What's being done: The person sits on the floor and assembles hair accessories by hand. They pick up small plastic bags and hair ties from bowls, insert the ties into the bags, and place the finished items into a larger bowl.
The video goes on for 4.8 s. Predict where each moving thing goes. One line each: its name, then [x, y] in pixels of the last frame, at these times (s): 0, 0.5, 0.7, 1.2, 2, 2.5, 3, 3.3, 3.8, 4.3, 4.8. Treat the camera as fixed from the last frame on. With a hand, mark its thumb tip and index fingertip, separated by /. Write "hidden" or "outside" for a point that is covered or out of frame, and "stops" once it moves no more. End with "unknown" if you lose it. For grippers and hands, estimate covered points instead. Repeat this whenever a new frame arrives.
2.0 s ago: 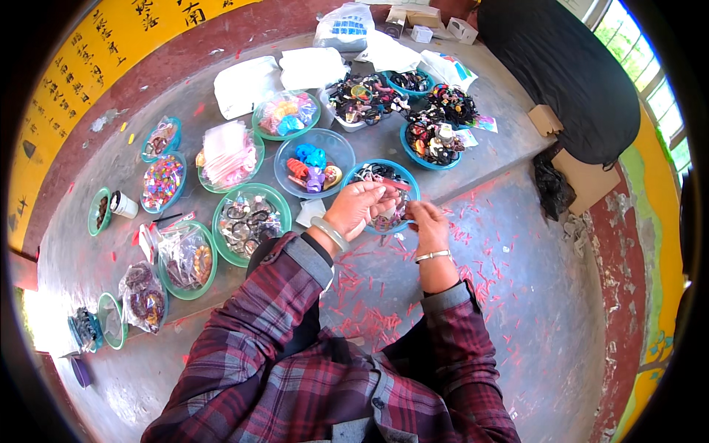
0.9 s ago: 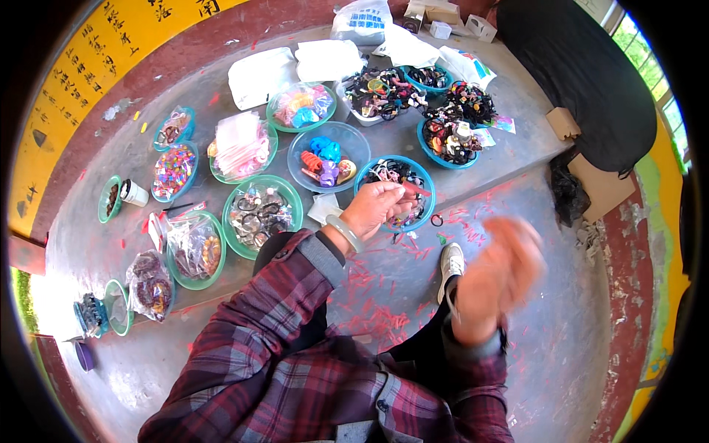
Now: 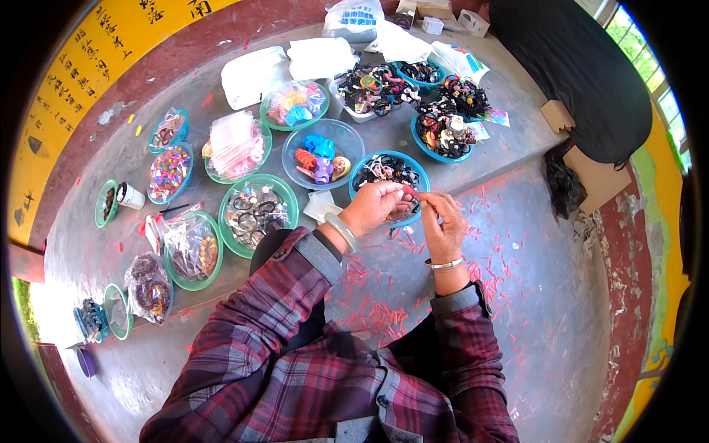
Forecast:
left hand: [400, 191]/[409, 191] [405, 202]/[413, 199] [405, 207]/[411, 203] [408, 214]/[410, 211] [405, 217]/[407, 216] [406, 220]/[407, 220] [407, 216]/[409, 215] [407, 207]/[413, 207] [406, 210]/[415, 206] [407, 216]/[411, 215] [409, 216]/[413, 213]
right hand: [428, 203]/[425, 195] [417, 204]/[417, 196] [414, 208]/[415, 200] [413, 210]/[415, 211] [412, 214]/[417, 216] [413, 215]/[416, 214] [416, 212]/[417, 210] [423, 205]/[422, 203] [414, 210]/[418, 205] [412, 213]/[416, 216] [417, 211]/[420, 211]

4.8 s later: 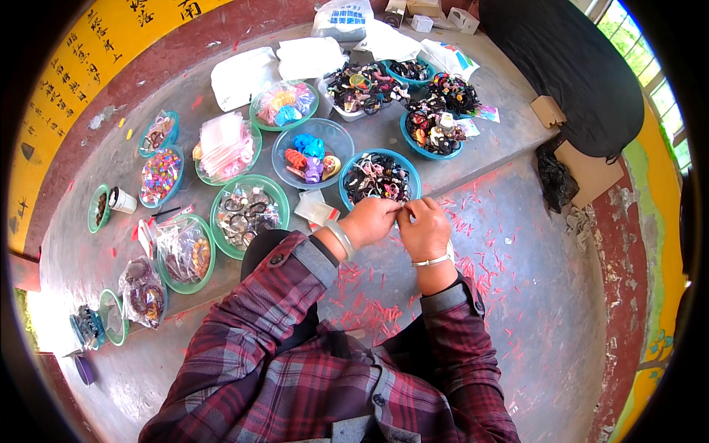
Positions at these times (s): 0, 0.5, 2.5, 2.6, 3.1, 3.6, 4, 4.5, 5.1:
small clear bag with hair ties: [399, 215] [396, 211] [384, 201] [382, 200] [383, 202] [394, 217] [399, 221] [400, 226] [401, 227]
left hand: [399, 213]/[403, 210] [398, 198]/[406, 202] [380, 181]/[389, 186] [379, 181]/[388, 187] [382, 182]/[391, 187] [390, 186]/[401, 190] [402, 197]/[408, 196] [403, 203]/[407, 203] [396, 196]/[405, 198]
right hand: [408, 208]/[410, 208] [421, 200]/[417, 200] [463, 195]/[458, 208] [463, 200]/[454, 212] [468, 200]/[456, 206] [415, 210]/[415, 201] [422, 206]/[421, 205] [421, 209]/[420, 202] [423, 213]/[419, 206]

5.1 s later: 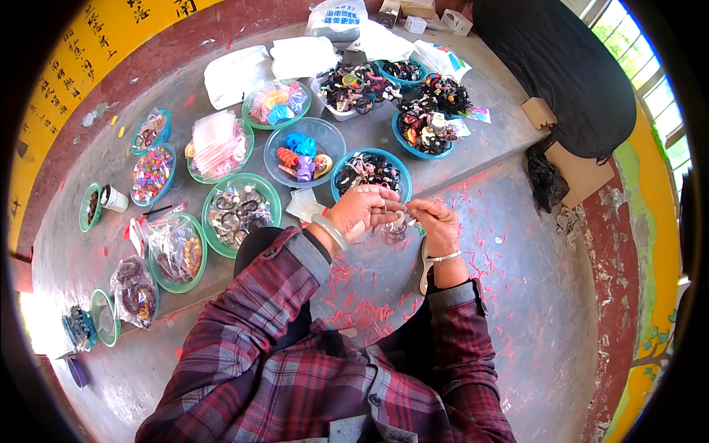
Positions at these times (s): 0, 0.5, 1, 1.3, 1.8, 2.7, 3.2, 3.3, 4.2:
small clear bag with hair ties: [393, 225] [391, 224] [392, 223] [391, 222] [392, 220] [398, 221] [335, 183] [308, 176] hidden
left hand: [388, 194]/[397, 196] [392, 198]/[395, 199] [398, 204]/[401, 206] [393, 195]/[399, 201] [392, 193]/[400, 198] [397, 209]/[398, 211] [321, 163]/[328, 161] [289, 157]/[296, 153] [258, 117]/[275, 117]
right hand: [415, 211]/[410, 204] [415, 210]/[408, 204] [406, 211]/[406, 206] [413, 208]/[413, 207] [420, 205]/[417, 203] [419, 213]/[419, 212] [438, 199]/[430, 202] [438, 200]/[430, 203] [426, 198]/[422, 214]

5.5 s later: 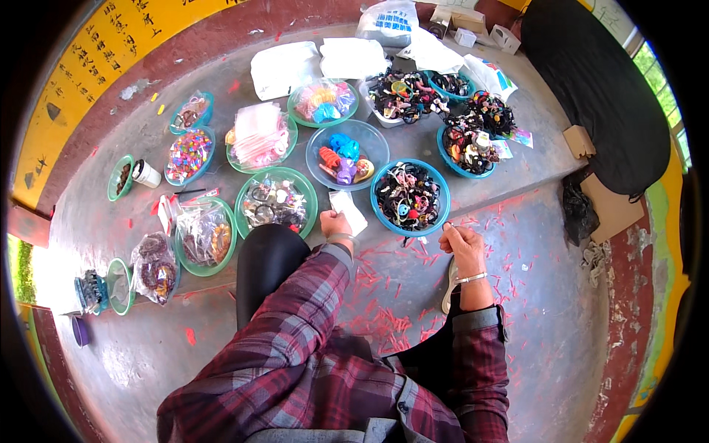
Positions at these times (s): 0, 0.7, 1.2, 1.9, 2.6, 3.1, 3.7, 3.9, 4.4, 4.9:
stack of small clear bags with red strips: [347, 212] [411, 237] [419, 237] [420, 236] [400, 231] [343, 209] [348, 214] stops
small clear bag with red strip: hidden hidden hidden hidden [465, 223] [449, 224] [428, 238] [436, 226] [428, 213] [430, 211]
left hand: [341, 213]/[336, 212] [409, 232]/[415, 223] [418, 239]/[424, 232] [417, 243]/[421, 234] [395, 240]/[398, 231] [341, 219]/[336, 216] [418, 235]/[436, 224] [430, 225]/[432, 223] [420, 216]/[421, 215] [425, 221]/[427, 221]
right hand: [449, 226]/[443, 238] [431, 227]/[432, 227] [437, 225]/[438, 227] [439, 227]/[438, 226] [482, 218]/[478, 221] [470, 219]/[467, 225] [451, 225]/[445, 232] [459, 221]/[449, 228] [436, 226]/[446, 217] [441, 227]/[439, 225]

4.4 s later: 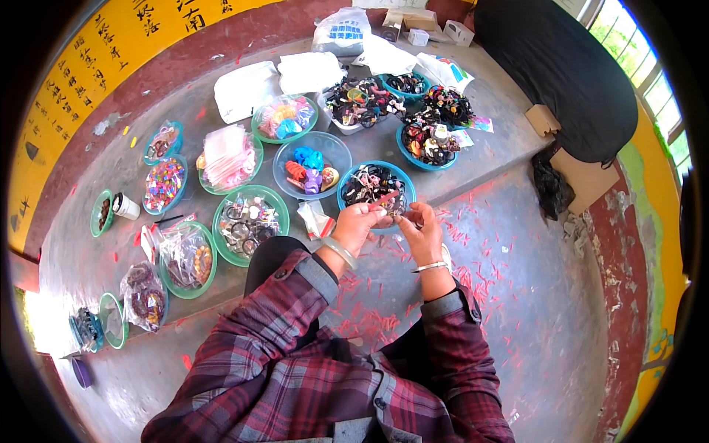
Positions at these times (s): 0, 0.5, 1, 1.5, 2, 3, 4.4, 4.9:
small clear bag with red strip: [391, 207] [392, 204] [393, 206] [392, 209] [393, 213] [388, 211] [391, 222] [394, 220]
left hand: [383, 210]/[385, 210] [387, 215]/[390, 215] [386, 215]/[387, 213] [389, 216]/[395, 220] [388, 216]/[396, 221] [389, 221]/[391, 220] [388, 229]/[386, 225] [390, 232]/[389, 233]
right hand: [401, 218]/[410, 209] [406, 218]/[403, 217] [402, 221]/[401, 222] [392, 228]/[397, 223] [404, 223]/[402, 219] [395, 232]/[397, 232] [400, 227]/[399, 214] [395, 232]/[399, 228]

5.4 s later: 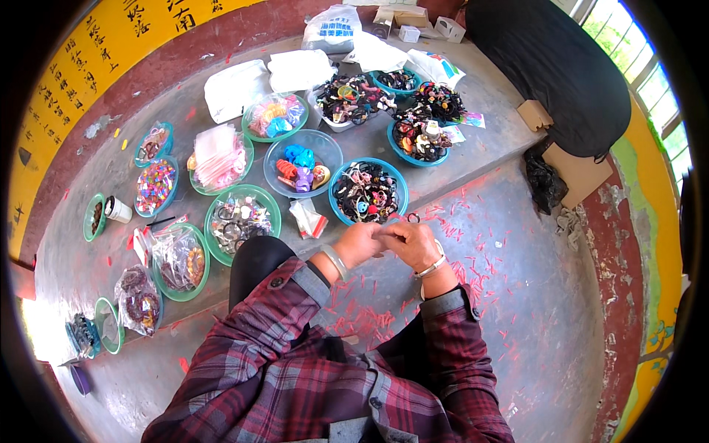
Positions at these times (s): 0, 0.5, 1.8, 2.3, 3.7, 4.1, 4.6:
small clear bag with red strip: [387, 227] [384, 230] hidden [347, 186] [347, 191] stops
left hand: [384, 245]/[391, 237] [383, 245]/[390, 234] [371, 210]/[371, 209] [340, 177]/[344, 174] [340, 183]/[344, 181] [345, 182]/[349, 182] [346, 182]/[349, 181]
right hand: [386, 236]/[387, 233] [391, 236]/[389, 233] [377, 235]/[369, 220] [402, 200]/[403, 191] [391, 184]/[391, 179] [392, 180]/[393, 173] [389, 179]/[391, 170]

